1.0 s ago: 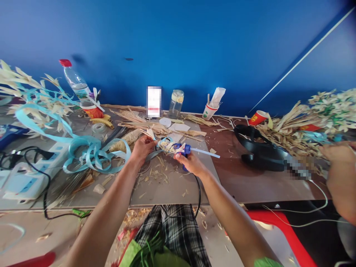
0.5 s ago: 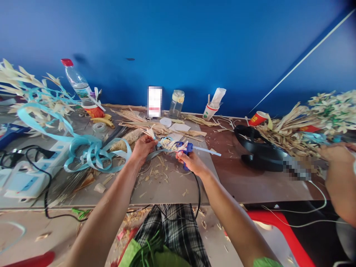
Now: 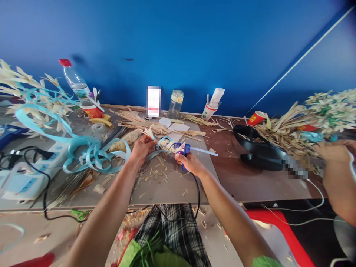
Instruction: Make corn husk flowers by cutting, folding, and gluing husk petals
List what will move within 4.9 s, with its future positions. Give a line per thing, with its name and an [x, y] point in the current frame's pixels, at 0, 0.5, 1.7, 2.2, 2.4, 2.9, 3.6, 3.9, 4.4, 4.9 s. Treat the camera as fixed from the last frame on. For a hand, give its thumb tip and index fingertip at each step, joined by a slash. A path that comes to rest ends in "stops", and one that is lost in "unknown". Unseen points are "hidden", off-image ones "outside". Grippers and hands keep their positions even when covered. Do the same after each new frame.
blue hot glue gun: [180, 148] [181, 148] [193, 143] [191, 146] stops
corn husk flower: [150, 133] [150, 134] [149, 133] [154, 134] [152, 134] [153, 133] [150, 134] [152, 133] [157, 132] [158, 130]
short light blue ribbon: [160, 143] [161, 142] [165, 143] [164, 150] [162, 156] [158, 157] [158, 157] [160, 158] [164, 162] [167, 160]
left hand: [159, 142]/[151, 141] [159, 141]/[151, 142] [158, 141]/[152, 141] [161, 143]/[155, 144] [160, 143]/[155, 144] [161, 141]/[154, 143] [162, 141]/[159, 144] [163, 141]/[160, 143] [165, 142]/[162, 139] [162, 140]/[162, 142]
right hand: [176, 154]/[177, 157] [175, 155]/[178, 157] [187, 151]/[195, 148] [165, 140]/[161, 139] [162, 144]/[163, 147] [161, 147]/[161, 149] [162, 147]/[162, 151] [162, 147]/[162, 150] [159, 148]/[159, 150] [162, 145]/[164, 146]

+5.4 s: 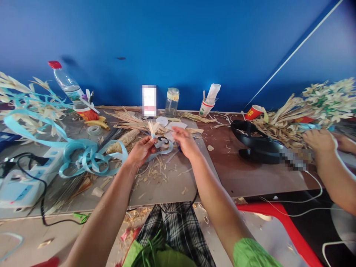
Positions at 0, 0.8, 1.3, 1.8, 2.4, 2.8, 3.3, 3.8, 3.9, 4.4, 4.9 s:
corn husk flower: [152, 130] [155, 132] [152, 134] [148, 132] [143, 129] [141, 129] [131, 128] [130, 127] [130, 127] stops
black-handled scissors: [162, 139] [162, 139] [162, 139] [162, 139] [162, 139] [162, 139] [162, 139] [157, 141] [155, 142] [178, 123] [189, 125]
short light blue ribbon: [166, 147] [168, 157] [168, 155] [165, 142] [162, 148] [162, 148] [155, 146] [152, 147] [151, 149] [162, 129] [159, 142]
left hand: [158, 140]/[155, 144] [161, 145]/[159, 144] [162, 145]/[160, 144] [159, 142]/[157, 142] [153, 140]/[152, 139] [152, 138]/[151, 137] [144, 134]/[143, 134] [145, 134]/[144, 133] [145, 134]/[144, 133] [146, 134]/[144, 134] [141, 137]/[141, 138]
right hand: [173, 133]/[173, 134] [162, 143]/[162, 142] [164, 140]/[163, 135] [172, 132]/[173, 131] [199, 128]/[198, 132] [191, 134]/[191, 135] [171, 138]/[168, 138] [160, 143]/[159, 138] [159, 145]/[157, 138] [177, 128]/[180, 121] [193, 128]/[197, 122]

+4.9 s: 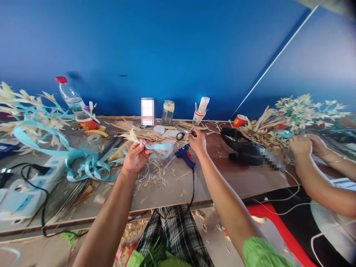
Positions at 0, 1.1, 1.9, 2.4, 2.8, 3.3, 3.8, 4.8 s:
corn husk flower: [133, 137] [139, 138] [137, 137] [131, 137] [131, 138] [138, 138] [140, 138] [143, 138]
black-handled scissors: [185, 133] [173, 141] [167, 155] [166, 159] [165, 159] stops
left hand: [145, 144]/[144, 145] [152, 144]/[151, 144] [151, 142]/[150, 142] [146, 141]/[145, 141] [146, 141]/[144, 141] [151, 143]/[151, 142] [154, 143]/[152, 143] [156, 144]/[153, 145]
right hand: [189, 135]/[191, 130] [173, 143]/[170, 145] [173, 158]/[167, 166] [166, 164]/[168, 171] [166, 163]/[167, 171] [165, 159]/[163, 168] [165, 158]/[163, 168] [166, 156]/[164, 167]

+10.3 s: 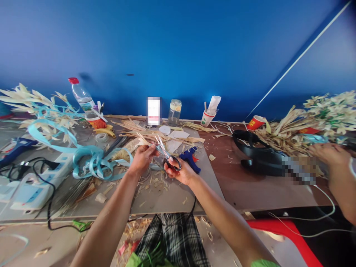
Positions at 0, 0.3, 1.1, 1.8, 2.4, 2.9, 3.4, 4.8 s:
black-handled scissors: [169, 157] [168, 157] [168, 159] [173, 153] [168, 160] [164, 162] [161, 167] [161, 165]
left hand: [157, 145]/[156, 145] [157, 145]/[157, 146] [156, 145]/[156, 146] [157, 146]/[157, 147] [153, 144]/[151, 139] [150, 143]/[149, 141] [149, 143]/[149, 142] [158, 148]/[159, 151]
right hand: [169, 159]/[169, 166] [170, 159]/[169, 166] [168, 161]/[167, 168] [174, 153]/[169, 162] [160, 162]/[166, 170] [163, 167]/[170, 171] [166, 174]/[171, 177] [159, 149]/[159, 153]

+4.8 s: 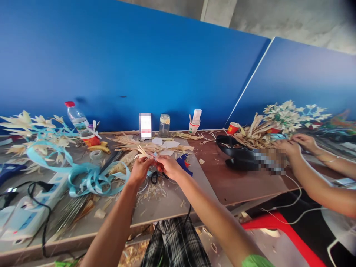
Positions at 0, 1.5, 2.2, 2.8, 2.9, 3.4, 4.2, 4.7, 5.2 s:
blue hot glue gun: [182, 160] [182, 160] [182, 160] [182, 160] [182, 160] [182, 161] [193, 149] [173, 161] [174, 158]
corn husk flower: [144, 154] [151, 151] [149, 150] [145, 151] stops
short light blue ribbon: [156, 156] [158, 157] [157, 160] [157, 162] [156, 161] [155, 162] stops
right hand: [155, 158]/[155, 162] [160, 162]/[159, 165] [159, 156]/[160, 165] [181, 147]/[180, 150] [184, 151]/[184, 153] [180, 168]/[187, 164] [191, 156]/[187, 155] [172, 167]/[168, 168] [173, 165]/[170, 168]

